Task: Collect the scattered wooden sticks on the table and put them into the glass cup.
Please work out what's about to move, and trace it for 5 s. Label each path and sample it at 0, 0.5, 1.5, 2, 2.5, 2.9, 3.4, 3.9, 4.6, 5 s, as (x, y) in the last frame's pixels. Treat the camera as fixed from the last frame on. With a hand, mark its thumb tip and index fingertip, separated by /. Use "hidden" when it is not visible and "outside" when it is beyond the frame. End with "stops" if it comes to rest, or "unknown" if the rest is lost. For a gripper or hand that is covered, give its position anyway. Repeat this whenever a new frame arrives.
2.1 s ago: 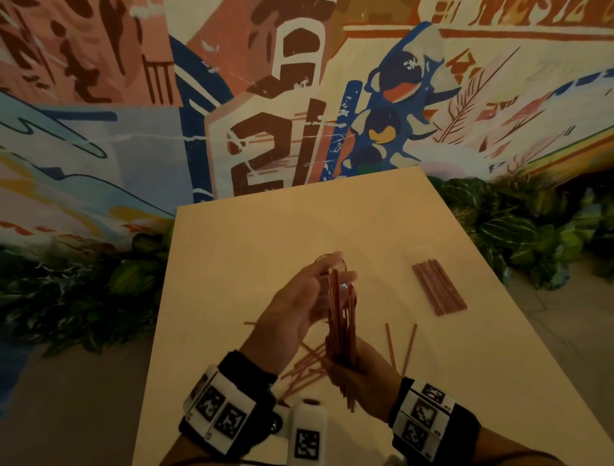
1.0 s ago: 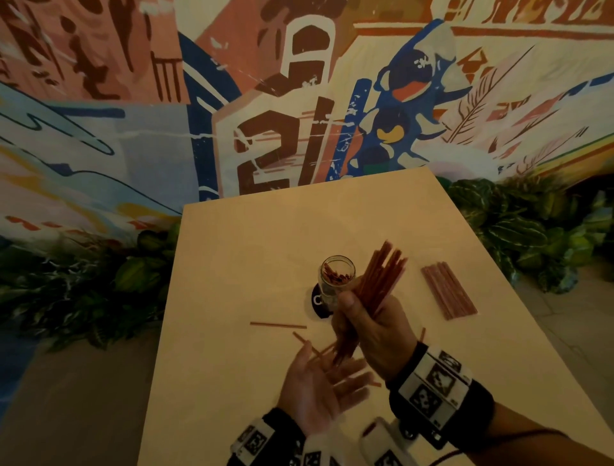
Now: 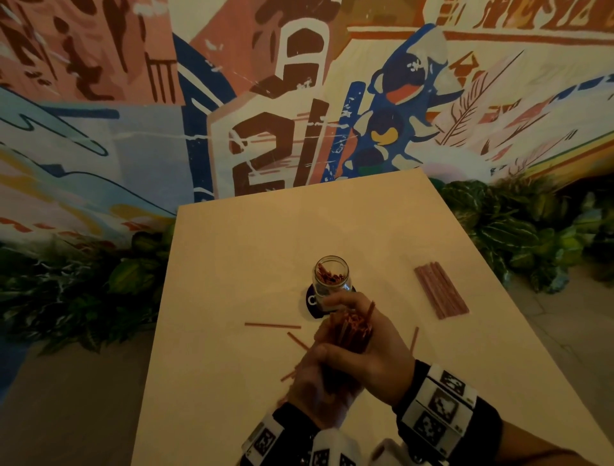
bundle of red-brown sticks: (352, 336) (349, 338) (341, 243) (334, 270) (329, 275) stops
bunch of thin red-brown sticks: (395, 358) (395, 358) (395, 358) (395, 358) (395, 358) (395, 358) (421, 426) outside (358, 450) (368, 353)
small bunch of red-brown sticks: (311, 366) (311, 366) (311, 366) (321, 364) (339, 366) (348, 365) (347, 379) (325, 393) (279, 369) (252, 455)
left hand: (340, 334)/(361, 318) (341, 333)/(355, 339) (288, 370)/(283, 351) (333, 420)/(308, 387) (337, 418)/(329, 402) (339, 388)/(326, 362) (321, 393)/(323, 374) (307, 400)/(306, 386) (272, 383)/(265, 382) outside/(244, 450)
right hand: (316, 353)/(321, 304) (314, 339)/(316, 337) (335, 213)/(324, 239) (322, 262)/(323, 249) (322, 281)/(328, 245) (438, 412)/(448, 392) (437, 434)/(430, 425) outside/(400, 457) (374, 456)/(372, 449) (372, 354)/(376, 355)

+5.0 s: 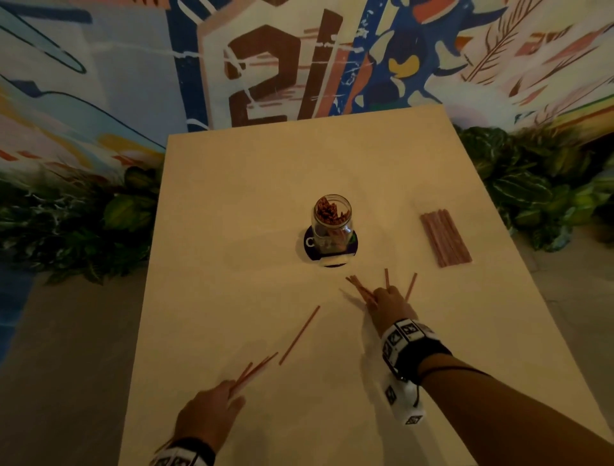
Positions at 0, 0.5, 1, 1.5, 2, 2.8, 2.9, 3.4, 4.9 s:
bunch of thin red-brown sticks: (366, 293) (360, 303) (398, 281) (405, 276) (406, 274) (375, 276) (370, 285) (349, 293) (380, 235)
small bunch of red-brown sticks: (245, 380) (252, 366) (281, 329) (308, 326) (288, 310) (353, 297) hidden hidden hidden
left hand: (245, 390)/(239, 374) (248, 378)/(237, 371) (280, 339)/(274, 335) (301, 330)/(294, 329) (293, 311)/(299, 326) (337, 272)/(362, 285) (341, 271)/(374, 279) (311, 277)/(325, 278) (307, 269)/(354, 291)
right hand: (368, 296)/(372, 298) (364, 314)/(368, 313) (390, 291)/(400, 292) (406, 287)/(409, 284) (413, 284)/(411, 286) (351, 274)/(356, 287) (343, 286)/(350, 293) (336, 278)/(333, 295) (336, 247)/(337, 242)

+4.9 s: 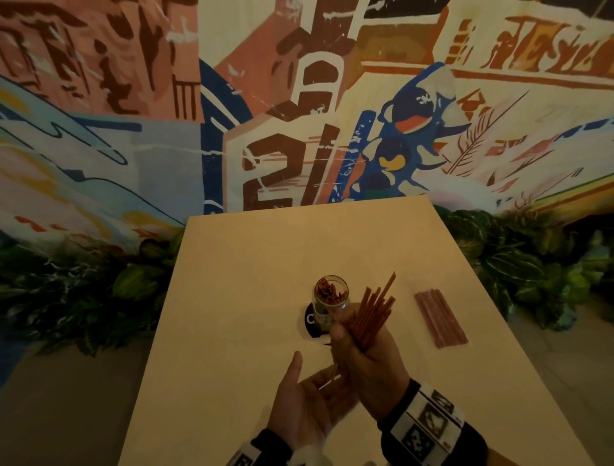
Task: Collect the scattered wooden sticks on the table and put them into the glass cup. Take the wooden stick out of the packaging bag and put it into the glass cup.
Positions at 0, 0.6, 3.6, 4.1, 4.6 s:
bunch of thin red-brown sticks: (368, 322) (399, 347) hidden hidden hidden
clear plastic bag: (440, 316) (440, 316) (440, 316) (433, 318) (382, 393)
pack of red-brown sticks: (441, 318) (441, 318) (441, 318) (433, 321) (386, 402)
left hand: (307, 349)/(350, 373) (388, 352)/(399, 343) unknown
right hand: (331, 332)/(332, 326) (358, 352)/(363, 349) unknown

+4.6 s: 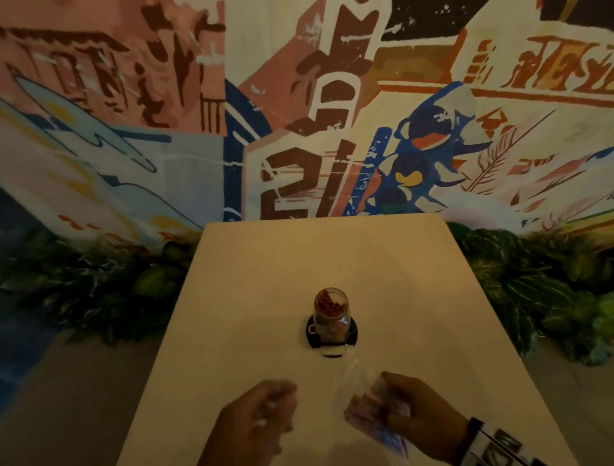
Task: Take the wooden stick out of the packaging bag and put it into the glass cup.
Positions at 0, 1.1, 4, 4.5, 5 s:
clear plastic bag: (369, 408) (297, 412) hidden hidden (311, 389)
pack of red-brown sticks: (374, 419) (322, 417) hidden hidden (391, 395)
left hand: (318, 396)/(308, 393) (276, 375)/(294, 401) unknown
right hand: (379, 411)/(373, 398) (316, 383)/(312, 395) unknown

